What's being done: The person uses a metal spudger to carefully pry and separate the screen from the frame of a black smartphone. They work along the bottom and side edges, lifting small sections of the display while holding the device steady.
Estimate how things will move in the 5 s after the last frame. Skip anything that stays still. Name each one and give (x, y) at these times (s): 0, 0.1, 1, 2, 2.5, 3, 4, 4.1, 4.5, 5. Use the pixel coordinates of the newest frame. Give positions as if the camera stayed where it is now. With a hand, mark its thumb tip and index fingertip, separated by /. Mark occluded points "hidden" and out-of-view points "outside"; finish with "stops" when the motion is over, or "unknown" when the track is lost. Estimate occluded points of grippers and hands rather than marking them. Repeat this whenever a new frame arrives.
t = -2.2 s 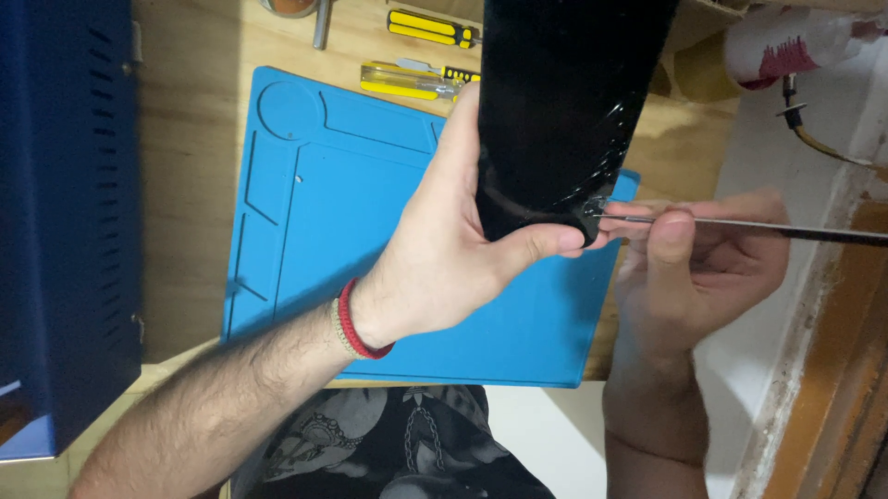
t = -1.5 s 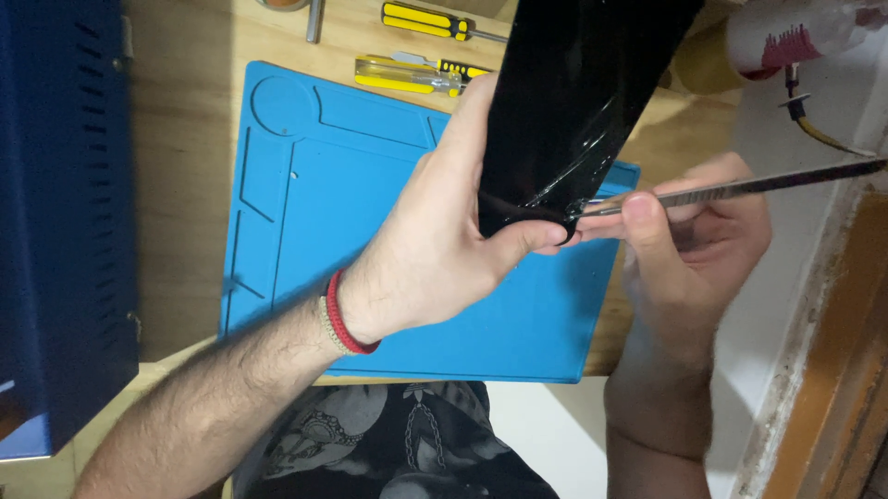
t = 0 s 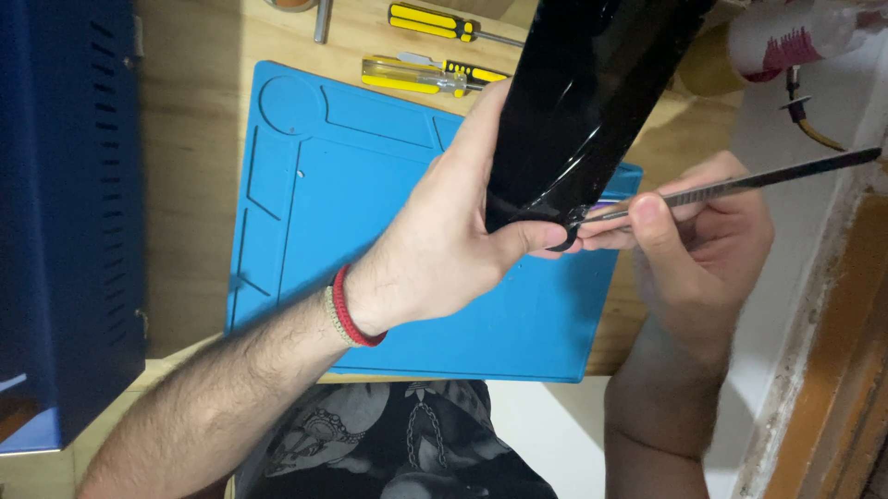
black smartphone with cracked screen: (586, 90) (588, 91) (603, 106) (592, 93) (580, 85) (532, 75) (561, 86) (554, 83) (542, 76) (553, 78)
metal spudger: (731, 186) (731, 185) (700, 182) (703, 183) (702, 179) (735, 203) (728, 194) (728, 195) (722, 214) (732, 274)
left hand: (566, 227)/(543, 73) (567, 229)/(545, 75) (557, 222)/(560, 104) (563, 216)/(546, 85) (556, 209)/(537, 86) (551, 179)/(481, 68) (559, 192)/(517, 81) (557, 189)/(508, 76) (553, 179)/(491, 66) (562, 187)/(513, 69)
right hand: (639, 194)/(654, 199) (639, 196)/(652, 200) (605, 208)/(615, 214) (631, 212)/(638, 202) (629, 208)/(638, 197) (667, 196)/(683, 191) (643, 197)/(662, 193) (641, 199)/(659, 193) (637, 201)/(655, 200) (659, 237)/(676, 225)

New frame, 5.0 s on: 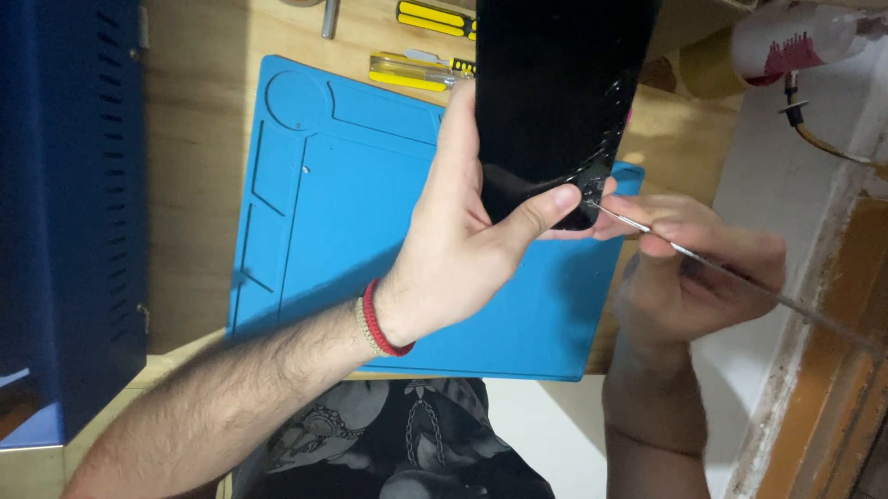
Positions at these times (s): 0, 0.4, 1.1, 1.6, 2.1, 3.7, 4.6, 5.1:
black smartphone with cracked screen: (562, 80) (570, 83) (554, 62) (581, 68) (609, 63) (575, 90) (563, 68) (530, 82)
metal spudger: (735, 277) (741, 284) (755, 283) (644, 244) (651, 238) (557, 302) (644, 255) (627, 240)
left hand: (569, 189)/(522, 71) (571, 191)/(527, 73) (561, 175)/(492, 59) (559, 194)/(524, 103) (559, 201)/(537, 127) (574, 203)/(539, 62) (553, 178)/(539, 83) (540, 170)/(515, 73)
right hand: (664, 240)/(680, 228) (648, 253)/(657, 239) (729, 234)/(737, 215) (590, 195)/(592, 205) (607, 192)/(606, 204) (534, 259)/(527, 259) (573, 230)/(617, 178) (560, 233)/(608, 171)

